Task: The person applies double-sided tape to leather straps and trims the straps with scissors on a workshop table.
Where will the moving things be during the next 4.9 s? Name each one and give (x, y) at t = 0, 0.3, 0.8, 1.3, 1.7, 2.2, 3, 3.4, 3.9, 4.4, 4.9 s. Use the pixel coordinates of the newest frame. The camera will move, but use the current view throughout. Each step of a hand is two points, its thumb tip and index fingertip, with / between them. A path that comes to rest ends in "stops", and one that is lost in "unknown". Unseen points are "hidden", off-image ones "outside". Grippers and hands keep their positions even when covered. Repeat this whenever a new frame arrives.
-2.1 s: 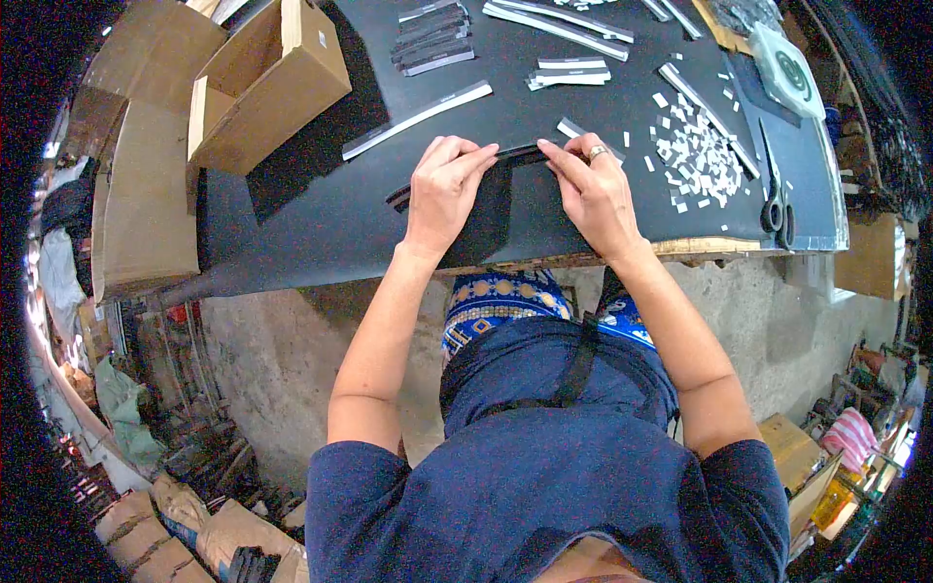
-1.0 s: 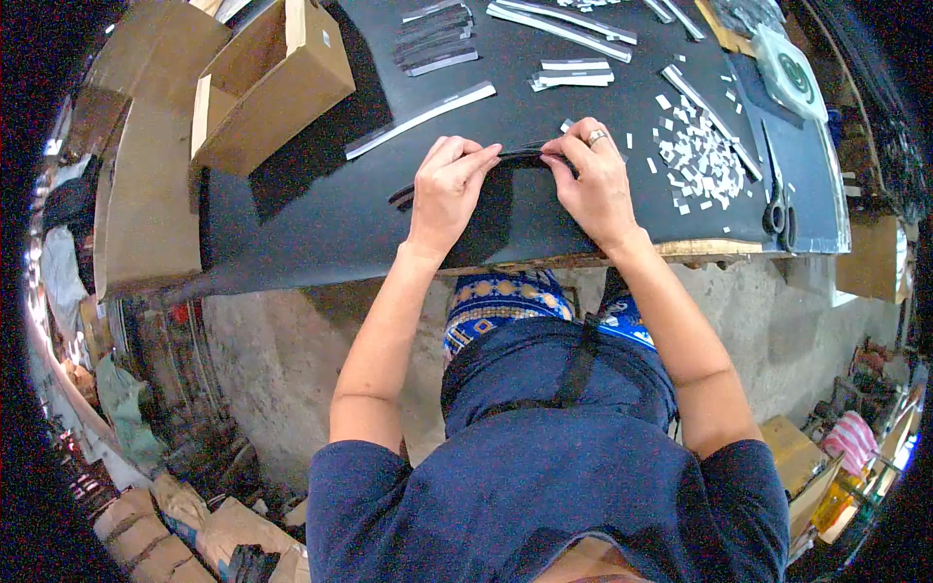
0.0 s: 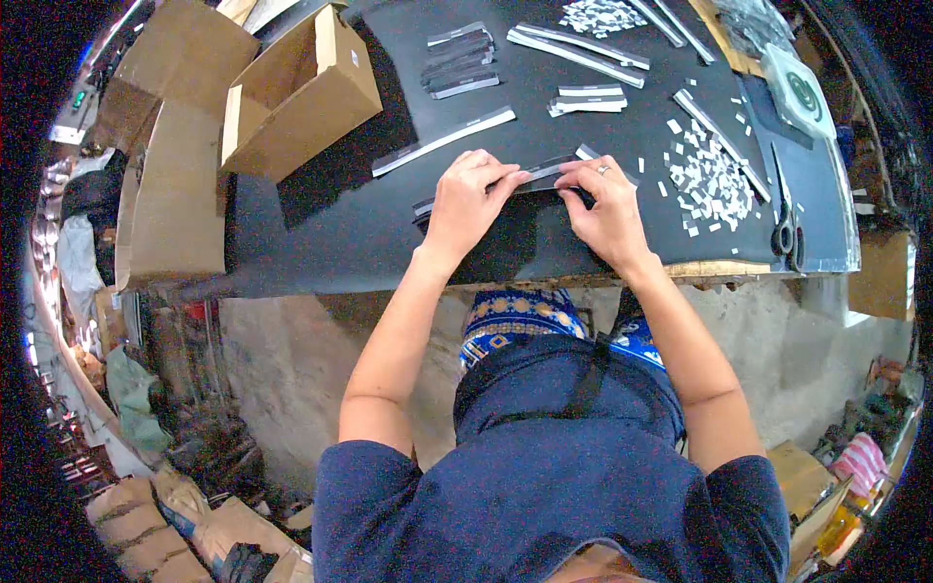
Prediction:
bundle of long black-and-white straps: (513, 189) (488, 204) (492, 235) (511, 203) (543, 202) stops
single long black-and-white strap: (522, 173) (501, 171) (453, 159) stops
short black-and-white strap piece: (590, 154) (590, 154) (590, 154) (590, 154) (590, 154) (590, 154) (590, 154) (590, 154) (590, 154) (590, 154) (602, 170)
left hand: (520, 181)/(517, 170) (504, 170)/(501, 162) (499, 173)/(494, 141) (495, 209)/(503, 183) (545, 209)/(552, 189) (546, 209)/(553, 190) (550, 209)/(554, 191) (551, 210)/(553, 193) (552, 209)/(554, 192) (536, 208)/(545, 194) (536, 206)/(543, 197)
right hand: (568, 190)/(567, 184) (569, 197)/(568, 191) (573, 202)/(571, 196) (599, 205)/(596, 198) (595, 211)/(599, 177) (594, 218)/(621, 153) (600, 219)/(612, 148) (600, 217)/(612, 148) (595, 206)/(587, 195) (608, 187)/(609, 178) (617, 176)/(629, 171)

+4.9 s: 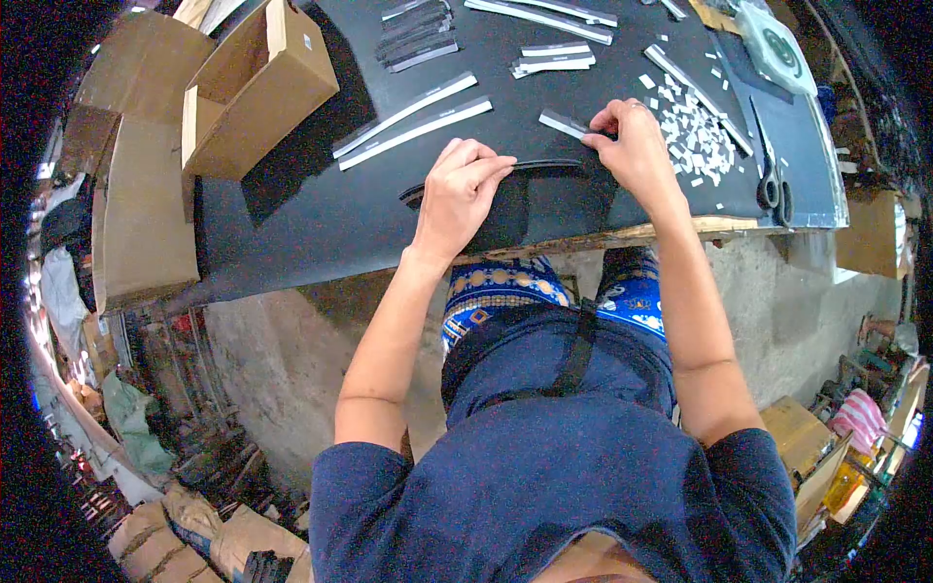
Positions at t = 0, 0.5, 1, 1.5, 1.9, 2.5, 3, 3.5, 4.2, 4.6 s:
bundle of long black-and-white straps: (503, 166) (498, 165) (497, 166) (497, 167) (497, 167) (498, 166) (505, 170) (542, 162) (593, 159) (605, 169)
short black-and-white strap piece: (571, 128) (525, 182) (520, 167) (519, 166) (521, 165) (525, 161) (544, 167) (611, 155) (684, 148) (699, 164)
left hand: (504, 171)/(511, 160) (504, 171)/(512, 154) (503, 171)/(516, 157) (502, 171)/(515, 157) (501, 173)/(516, 157) (504, 175)/(515, 157) (512, 175)/(515, 162) (564, 159)/(565, 155) (626, 146)/(621, 149) (638, 159)/(631, 160)
right hand: (589, 134)/(601, 128) (561, 173)/(562, 164) (552, 170)/(557, 163) (554, 168)/(556, 160) (555, 166)/(555, 160) (553, 164)/(555, 153) (559, 168)/(542, 127) (598, 160)/(590, 128) (769, 180)/(785, 169) (714, 191)/(727, 144)

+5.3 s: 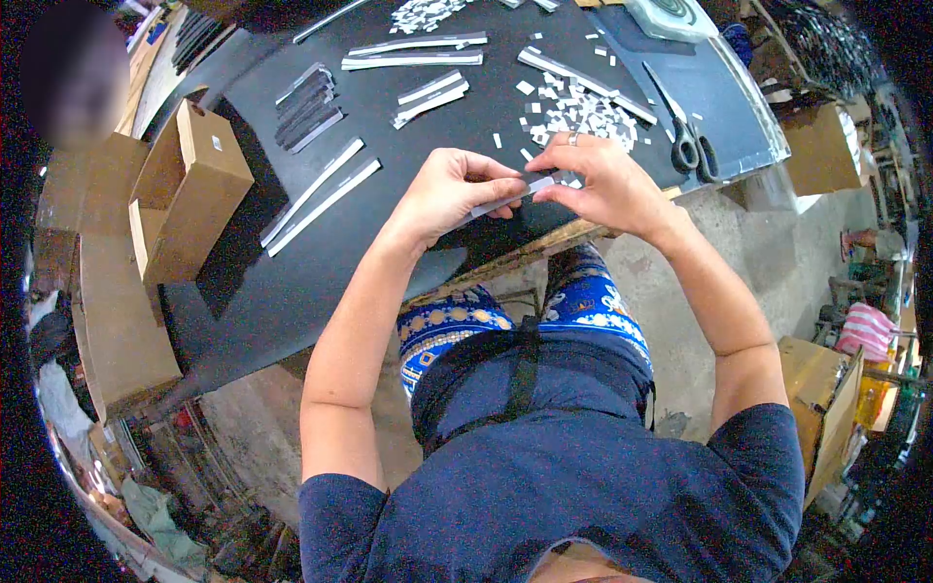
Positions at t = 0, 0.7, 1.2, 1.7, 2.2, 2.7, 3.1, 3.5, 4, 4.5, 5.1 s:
bundle of long black-and-white straps: (490, 207) (493, 186) (475, 189) (480, 194) (479, 198) (478, 201) (479, 199) (486, 204) (492, 202) (486, 230) (487, 235)
short black-and-white strap piece: (529, 187) (532, 164) (519, 162) (523, 168) (522, 171) (521, 175) (523, 176) (527, 185) hidden hidden hidden
black-handled scissors: (682, 125) (680, 124) (714, 143) (582, 209) (572, 198) (575, 199) (577, 200) (586, 175) (581, 116) (573, 117) (583, 123)
left hand: (520, 188)/(519, 188) (517, 168)/(514, 169) (510, 163)/(510, 167) (516, 164)/(518, 168) unknown
right hand: (546, 193)/(537, 167) (685, 147)/(705, 132) (698, 169)/(699, 150) (575, 254)/(581, 229) (563, 242)/(569, 219) (569, 245)/(572, 219) (570, 247)/(572, 221) (572, 221)/(575, 198) (559, 161)/(570, 125) (558, 170)/(560, 132) (564, 171)/(570, 137)

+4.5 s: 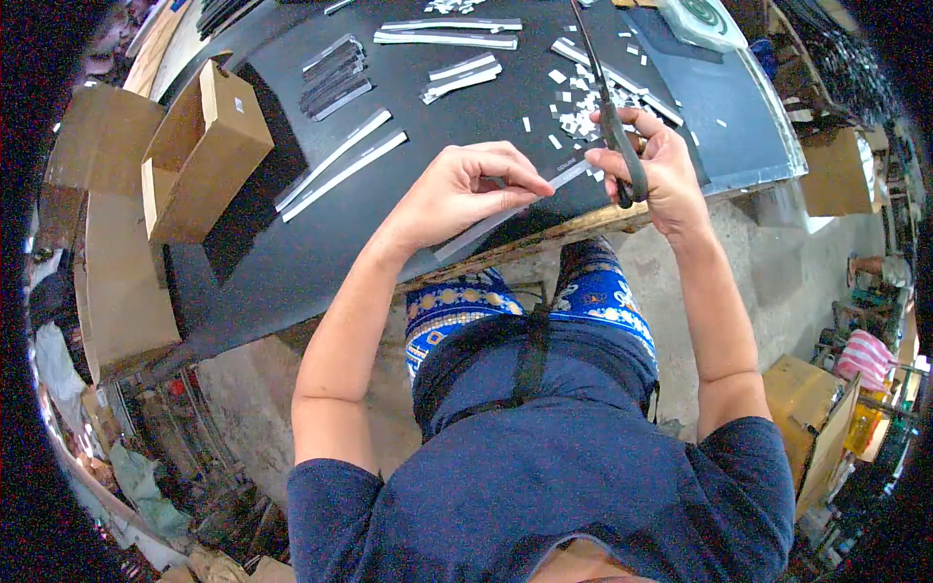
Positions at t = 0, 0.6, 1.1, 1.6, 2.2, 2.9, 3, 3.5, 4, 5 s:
bundle of long black-and-white straps: (513, 208) (514, 213) (498, 201) (509, 210) (513, 211) (514, 211) (515, 211) (516, 213) (510, 205) (478, 206)
black-handled scissors: (606, 108) (616, 115) (586, 265) (576, 254) (579, 253) (580, 254) (580, 255) (577, 253) (569, 238) (538, 232)
left hand: (531, 203)/(546, 194) (517, 223)/(535, 199) (498, 212)/(515, 185) (513, 221)/(530, 189) (519, 223)/(537, 189) (517, 222)/(533, 196) (520, 225)/(536, 196) (522, 224)/(540, 194) (514, 216)/(531, 189) (489, 189)/(490, 203)
right hand: (589, 156)/(593, 121) (594, 158)/(602, 127) (606, 337)/(601, 299) (589, 320)/(584, 283) (591, 319)/(586, 283) (592, 320)/(586, 288) (592, 320)/(586, 288) (588, 319)/(586, 284) (575, 295)/(577, 276) (537, 275)/(542, 267)

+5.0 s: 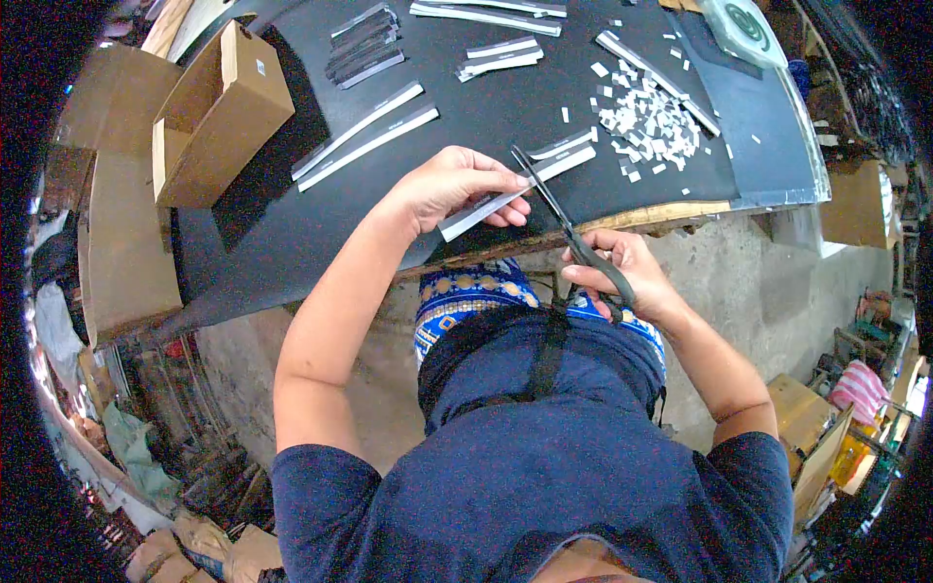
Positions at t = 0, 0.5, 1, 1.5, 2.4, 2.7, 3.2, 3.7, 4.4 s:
bundle of long black-and-white straps: (510, 194) (499, 203) (489, 212) (467, 210) (448, 214) (423, 216) (420, 209) (426, 209) (430, 211)
black-handled scissors: (567, 227) (559, 224) (551, 228) (696, 123) (648, 122) stops
bunch of short black-and-white strap pieces: hidden hidden (556, 154) (555, 151) (535, 163) (532, 167) (531, 168) (545, 132) (502, 72)
right hand: (564, 273)/(569, 264) (553, 268)/(560, 261) (548, 265)/(559, 261) (679, 158)/(706, 137) (547, 172)/(527, 157) (547, 172)/(529, 156) (542, 183)/(525, 160) (521, 120)/(516, 99) (510, 27)/(497, 16)

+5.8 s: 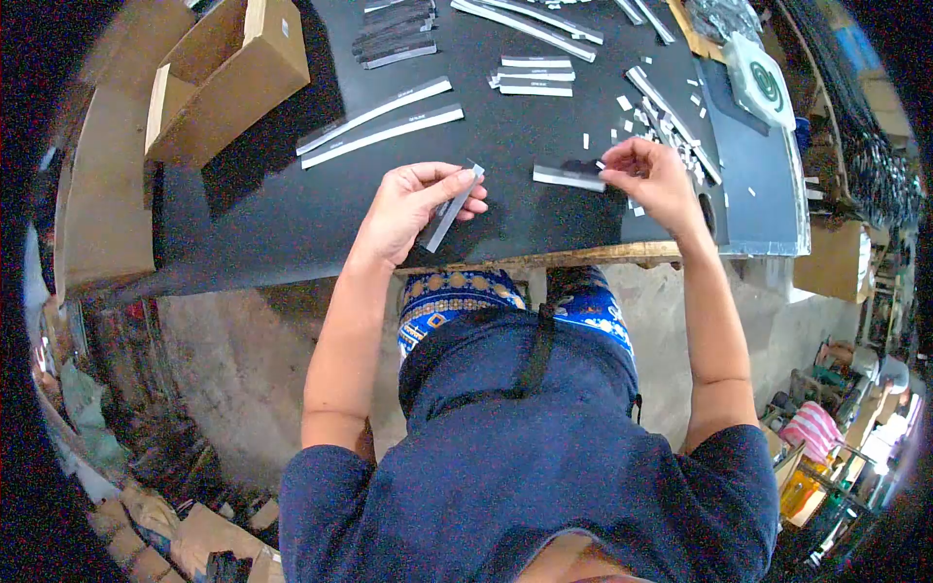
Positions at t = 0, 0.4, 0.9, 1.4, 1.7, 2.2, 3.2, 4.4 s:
bundle of long black-and-white straps: (453, 208) (481, 187) (515, 217) (508, 214) (508, 213) (505, 211) (492, 210) (493, 210)
short black-and-white strap piece: (569, 176) (568, 179) (568, 179) (568, 179) (569, 178) (560, 162) (503, 211) (502, 210)
left hand: (468, 174)/(479, 181) (498, 187)/(507, 139) (491, 222)/(511, 200) (467, 223)/(477, 206) stops
right hand: (606, 173)/(605, 162) (542, 170)/(538, 131) (550, 224)/(536, 208) (557, 219)/(550, 209) (591, 188)/(595, 170) (592, 176)/(591, 165) (524, 221)/(527, 212) (521, 216)/(528, 213)

